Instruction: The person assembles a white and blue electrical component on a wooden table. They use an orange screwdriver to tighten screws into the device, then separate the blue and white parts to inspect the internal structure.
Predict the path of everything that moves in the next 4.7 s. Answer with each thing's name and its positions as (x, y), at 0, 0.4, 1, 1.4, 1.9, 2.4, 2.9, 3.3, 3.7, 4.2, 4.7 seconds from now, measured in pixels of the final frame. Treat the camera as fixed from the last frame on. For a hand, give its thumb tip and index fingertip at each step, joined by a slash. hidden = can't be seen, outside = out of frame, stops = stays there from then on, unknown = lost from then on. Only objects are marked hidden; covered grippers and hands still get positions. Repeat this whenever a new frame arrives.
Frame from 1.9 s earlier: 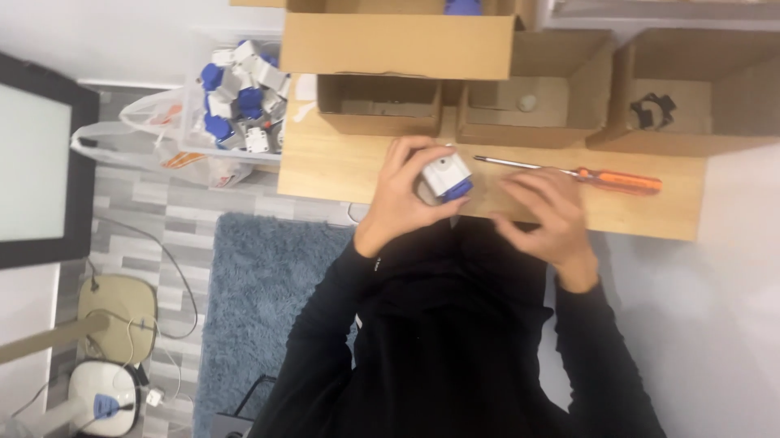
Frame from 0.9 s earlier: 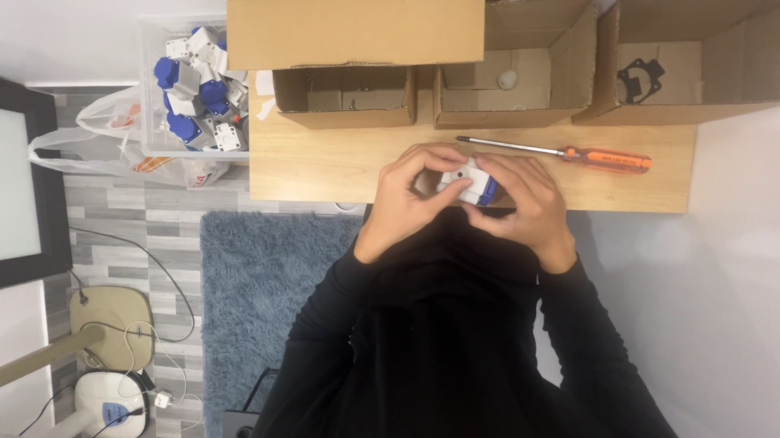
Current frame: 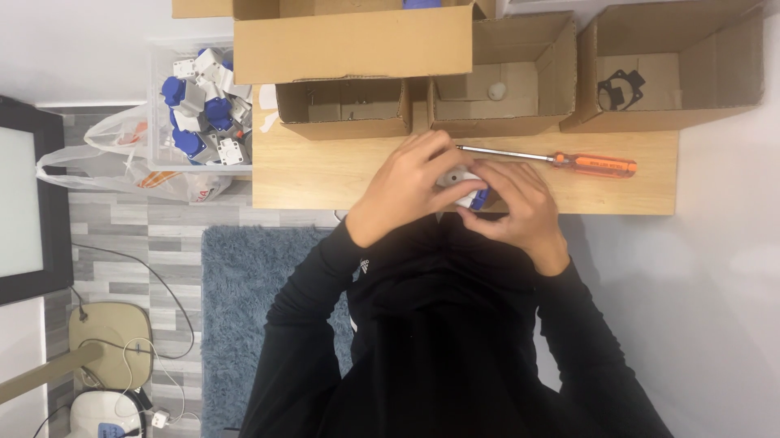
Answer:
small white threaded cap: (455, 178) hidden hidden hidden hidden hidden (425, 162) (372, 143) (368, 135) (379, 140) (398, 142)
left hand: (479, 185)/(471, 163) (449, 192)/(477, 193) (486, 200)/(481, 171) (465, 186)/(478, 178) (479, 201)/(484, 176) (465, 186)/(465, 175) (439, 178)/(418, 159) (362, 127)/(378, 128) (351, 132)/(367, 124) (359, 138)/(383, 115) (393, 151)/(387, 140)

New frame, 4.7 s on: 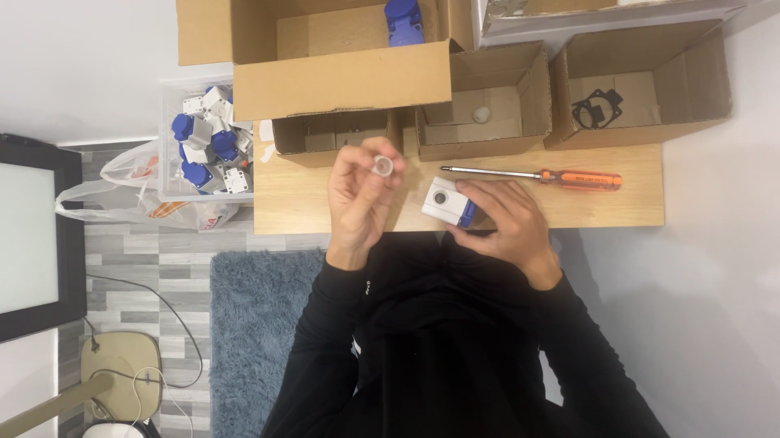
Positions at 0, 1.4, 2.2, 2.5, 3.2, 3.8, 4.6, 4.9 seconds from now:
orange screwdriver: (537, 176) (537, 176) (537, 176) (537, 176) (537, 176) (543, 176) (574, 241) (563, 235)
small white threaded cap: (383, 165) (397, 142) hidden hidden hidden hidden (484, 141) (484, 141)
left hand: (379, 174)/(372, 165) (377, 136)/(414, 121) (449, 148)/(451, 133) (466, 139)/(474, 141) (469, 199)/(467, 187) (477, 227)/(472, 195) (462, 218)/(453, 188) (461, 219)/(453, 187)
right hand: (449, 222)/(458, 184) (448, 221)/(457, 185) (450, 223)/(459, 185) (449, 221)/(457, 184) (448, 227)/(461, 187) (557, 188)/(575, 167) (632, 251)/(639, 242) (620, 246)/(629, 237)

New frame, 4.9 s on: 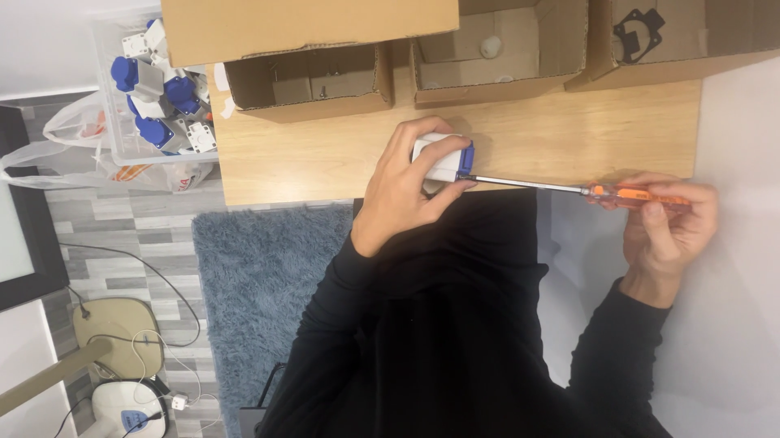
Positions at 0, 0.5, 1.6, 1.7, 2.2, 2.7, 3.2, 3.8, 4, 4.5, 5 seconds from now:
orange screwdriver: (583, 190) (580, 194) (577, 198) stops
right hand: (650, 202)/(660, 192) (637, 201)/(642, 191) (620, 216)/(635, 204) (608, 219)/(635, 199) (615, 209)/(623, 201) (618, 203)/(617, 199) (627, 194)/(616, 195) (635, 194)/(613, 193) (618, 207)/(622, 200) (628, 198)/(616, 199) (634, 199)/(617, 192)

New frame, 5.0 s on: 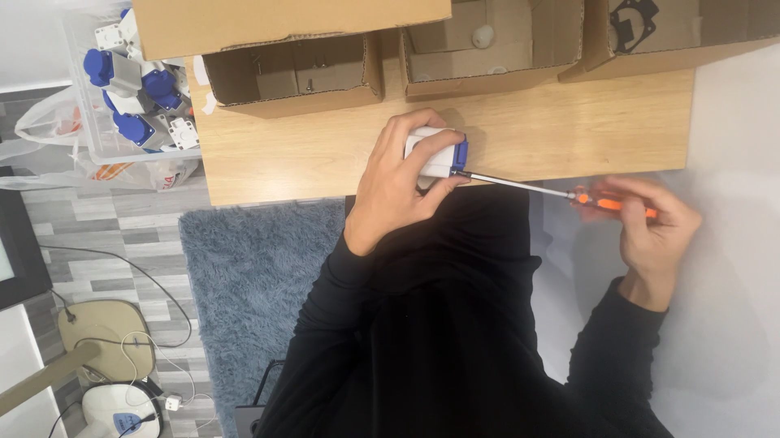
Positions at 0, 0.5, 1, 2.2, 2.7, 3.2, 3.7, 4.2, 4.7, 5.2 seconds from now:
orange screwdriver: (567, 195) (570, 192) (574, 196) (571, 197) (579, 195) (588, 193) (611, 182) (607, 179) (596, 185) (579, 184)
left hand: (468, 174)/(457, 135) (468, 173)/(458, 137) (468, 174)/(458, 136) (468, 173)/(458, 134) (472, 182)/(465, 144) (431, 157)/(431, 153) (323, 75)/(301, 94) (472, 185)/(456, 119) (475, 189)/(456, 141) (464, 177)/(458, 140)
right hand: (627, 191)/(610, 184) (605, 212)/(623, 186) (604, 212)/(625, 196) (606, 211)/(615, 199) (611, 216)/(629, 221) (619, 216)/(637, 219) (634, 215)/(659, 212) (670, 193)/(679, 186) (663, 197)/(671, 191) (645, 194)/(650, 188)

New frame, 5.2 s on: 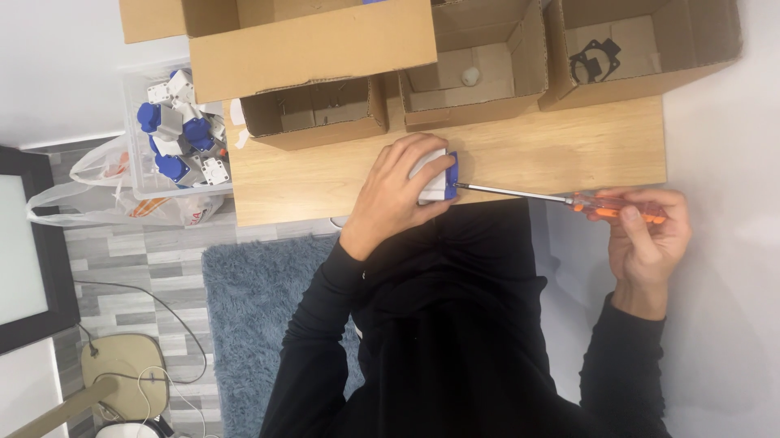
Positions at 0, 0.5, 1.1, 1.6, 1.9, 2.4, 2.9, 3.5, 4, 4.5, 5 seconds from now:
orange screwdriver: (565, 200) (559, 199) (553, 205) (554, 202) (551, 206) stops
right hand: (626, 205)/(630, 199) (615, 203)/(619, 197) (608, 202)/(598, 209) (591, 221)/(605, 215) (601, 195)/(586, 203) (593, 219)/(598, 200) (592, 215)/(595, 206) (596, 210)/(590, 204) (610, 225)/(587, 203) (586, 226)/(598, 214) (596, 212)/(591, 210)

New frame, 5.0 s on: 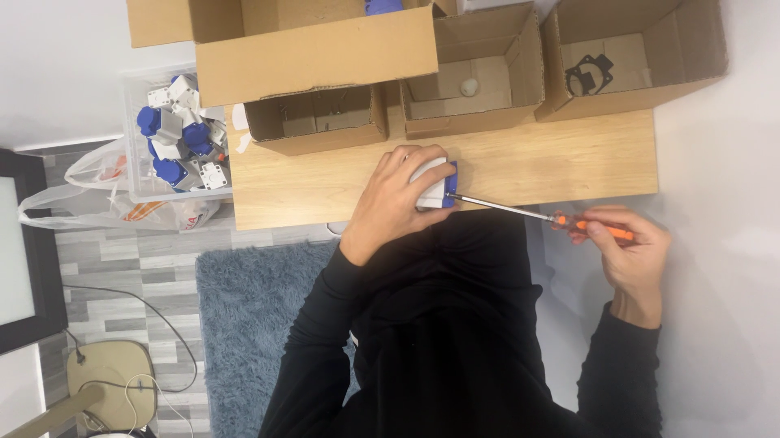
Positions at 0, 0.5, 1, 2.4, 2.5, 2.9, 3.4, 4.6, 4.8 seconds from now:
orange screwdriver: (548, 218) (548, 218) (551, 216) (552, 215) (553, 214) (556, 216) (564, 216) (579, 215) (582, 216)
left hand: (459, 203)/(450, 171) (462, 206)/(450, 170) (451, 196)/(451, 171) (444, 200)/(448, 169) (444, 199)/(448, 169) (448, 198)/(449, 171) (452, 191)/(454, 188) (455, 216)/(438, 156) (458, 207)/(439, 162)
right hand: (590, 221)/(585, 220) (593, 214)/(579, 219) (579, 234)/(594, 219) (584, 229)/(594, 219) (586, 232)/(596, 223) (590, 235)/(601, 229) (601, 238)/(616, 233) (635, 236)/(643, 227) (643, 237)/(652, 231)

